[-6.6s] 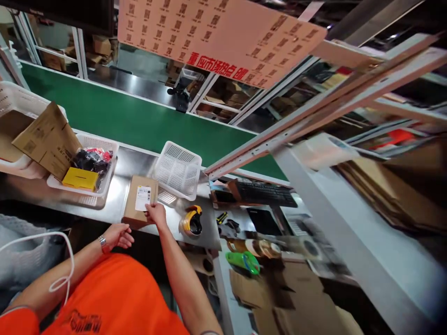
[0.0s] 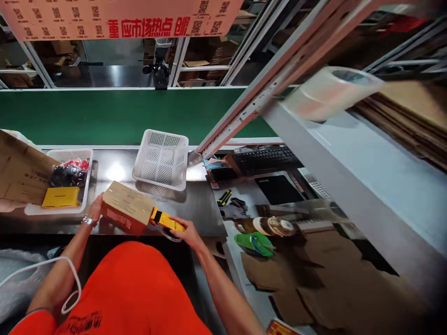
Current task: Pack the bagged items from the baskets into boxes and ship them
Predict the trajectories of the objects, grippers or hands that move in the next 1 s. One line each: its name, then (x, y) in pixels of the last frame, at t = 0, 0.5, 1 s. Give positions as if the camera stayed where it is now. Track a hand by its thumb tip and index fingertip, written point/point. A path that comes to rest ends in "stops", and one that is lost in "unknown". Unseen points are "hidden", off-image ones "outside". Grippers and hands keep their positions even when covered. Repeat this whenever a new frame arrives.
yellow tape dispenser: (168, 224) (157, 212) (168, 237)
right hand: (170, 230)/(167, 220) (158, 205)/(155, 203) (172, 232)/(163, 227)

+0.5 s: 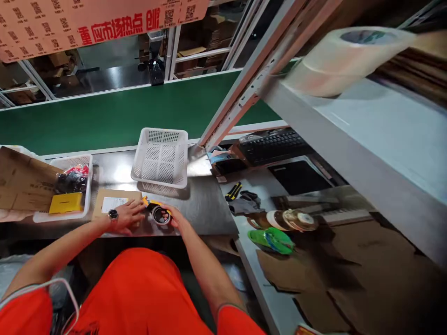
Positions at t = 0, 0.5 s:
yellow tape dispenser: (159, 212) (171, 237)
right hand: (159, 205)/(156, 203) (174, 232)/(166, 227)

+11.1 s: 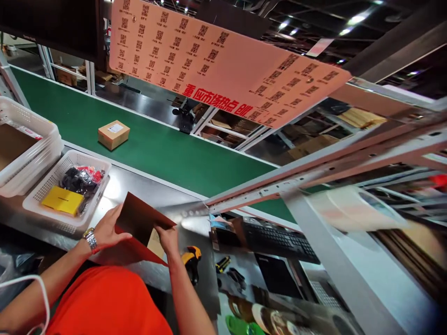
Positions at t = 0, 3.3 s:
yellow tape dispenser: (191, 262) (154, 249)
brown and red folding carton: (144, 229) (142, 257)
left hand: (128, 234)/(125, 204) (149, 221)/(139, 236)
right hand: (155, 223)/(156, 220) (163, 251)/(155, 247)

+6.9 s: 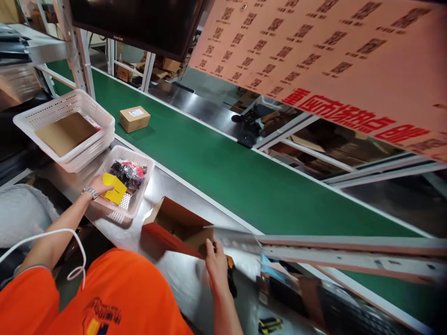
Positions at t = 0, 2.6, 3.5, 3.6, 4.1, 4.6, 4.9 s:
flat yellow box: (114, 188) (166, 227) hidden hidden hidden hidden hidden
bagged black and red items: (124, 174) (125, 172) (185, 234) (186, 235) (193, 232) (171, 226) (168, 229)
left hand: (114, 187)/(108, 183) (124, 180)/(129, 174) (171, 232)/(180, 224) (168, 229)/(175, 219) (170, 221)/(172, 207) (154, 224)/(160, 204) (155, 226)/(164, 205)

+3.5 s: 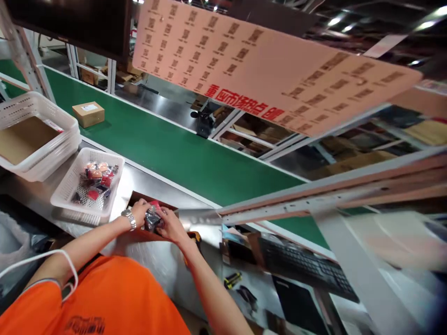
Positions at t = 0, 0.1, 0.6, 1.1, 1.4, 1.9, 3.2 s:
bagged black and red items: (152, 218) (153, 218) (156, 214) (140, 214) (138, 217) (137, 211) hidden
left hand: (144, 220)/(151, 211) (141, 218)/(147, 209) (141, 211)/(142, 198) (128, 216)/(131, 197) stops
right hand: (158, 228)/(153, 210) (155, 231)/(153, 209) (154, 223)/(162, 201) (139, 221)/(142, 209) (141, 211)/(146, 213) (134, 218)/(133, 212) (145, 216)/(142, 210)

